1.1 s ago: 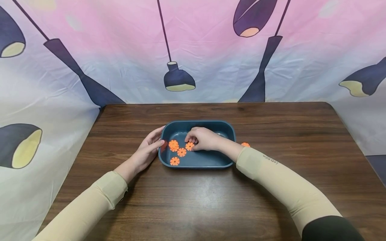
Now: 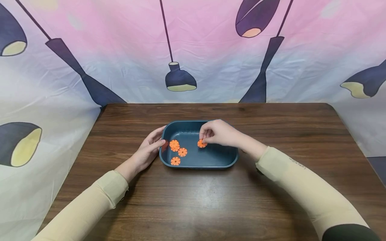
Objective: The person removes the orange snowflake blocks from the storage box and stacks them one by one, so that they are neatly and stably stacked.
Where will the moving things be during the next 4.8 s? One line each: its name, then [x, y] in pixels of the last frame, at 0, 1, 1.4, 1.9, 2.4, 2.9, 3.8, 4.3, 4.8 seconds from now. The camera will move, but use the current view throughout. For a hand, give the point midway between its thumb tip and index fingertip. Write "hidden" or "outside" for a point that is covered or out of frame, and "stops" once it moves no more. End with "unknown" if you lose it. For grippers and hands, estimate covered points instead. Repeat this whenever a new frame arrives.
orange snowflake block: [202, 143] [240, 136] [246, 141] [247, 144] stops
right hand: [198, 141] [237, 134] [243, 138] [244, 141] [244, 142] [243, 143] [229, 135] [208, 138] [189, 144]

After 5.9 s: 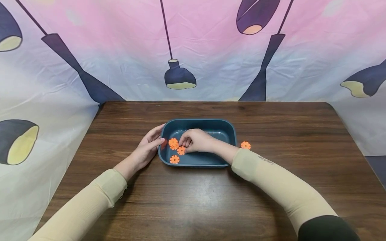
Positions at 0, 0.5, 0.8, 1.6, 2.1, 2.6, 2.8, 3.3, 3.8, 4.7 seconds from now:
orange snowflake block: [182, 151] [181, 150] [182, 152] [191, 147] [207, 140] [225, 134] [233, 133] [246, 138] [246, 143] [245, 145]
right hand: [176, 150] [176, 151] [177, 152] [186, 144] [203, 137] [222, 131] [230, 130] [243, 135] [244, 139] [243, 141]

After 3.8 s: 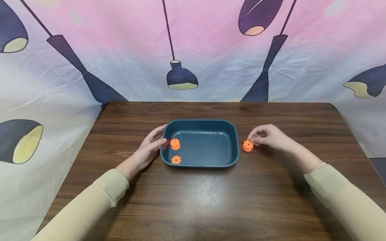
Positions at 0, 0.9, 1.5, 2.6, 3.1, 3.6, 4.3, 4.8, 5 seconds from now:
right hand: [246, 140] [245, 142] [245, 139] [206, 133] [187, 141] [175, 151] [170, 156] [171, 160] [171, 161]

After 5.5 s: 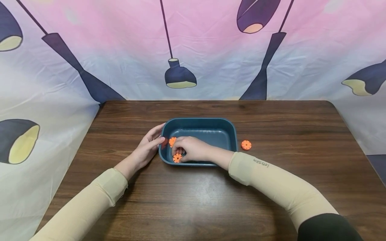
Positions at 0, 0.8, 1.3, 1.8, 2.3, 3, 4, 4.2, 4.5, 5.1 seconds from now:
orange snowflake block: [177, 158] [195, 144] [213, 136] [232, 136] [245, 139] [247, 144] stops
right hand: [171, 159] [190, 143] [210, 134] [230, 133] [242, 135] [244, 139] [243, 138] [238, 133] [226, 128] [198, 130]

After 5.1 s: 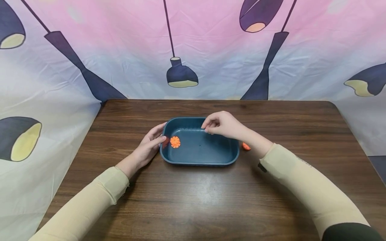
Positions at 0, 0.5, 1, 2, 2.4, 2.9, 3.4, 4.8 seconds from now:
orange snowflake block: [175, 141] [175, 141] [175, 141] [175, 142] [176, 143] [176, 143] [182, 141] [240, 133]
right hand: [200, 130] [179, 136] [172, 139] [169, 143] [170, 144] [172, 143] [178, 138] [237, 130]

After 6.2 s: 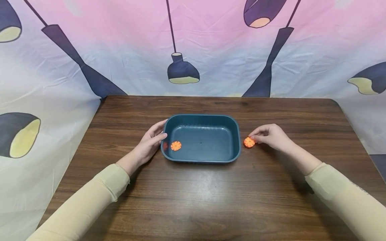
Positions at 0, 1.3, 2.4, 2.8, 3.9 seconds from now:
right hand: [247, 138] [227, 127] [184, 138] [176, 144] [169, 145]

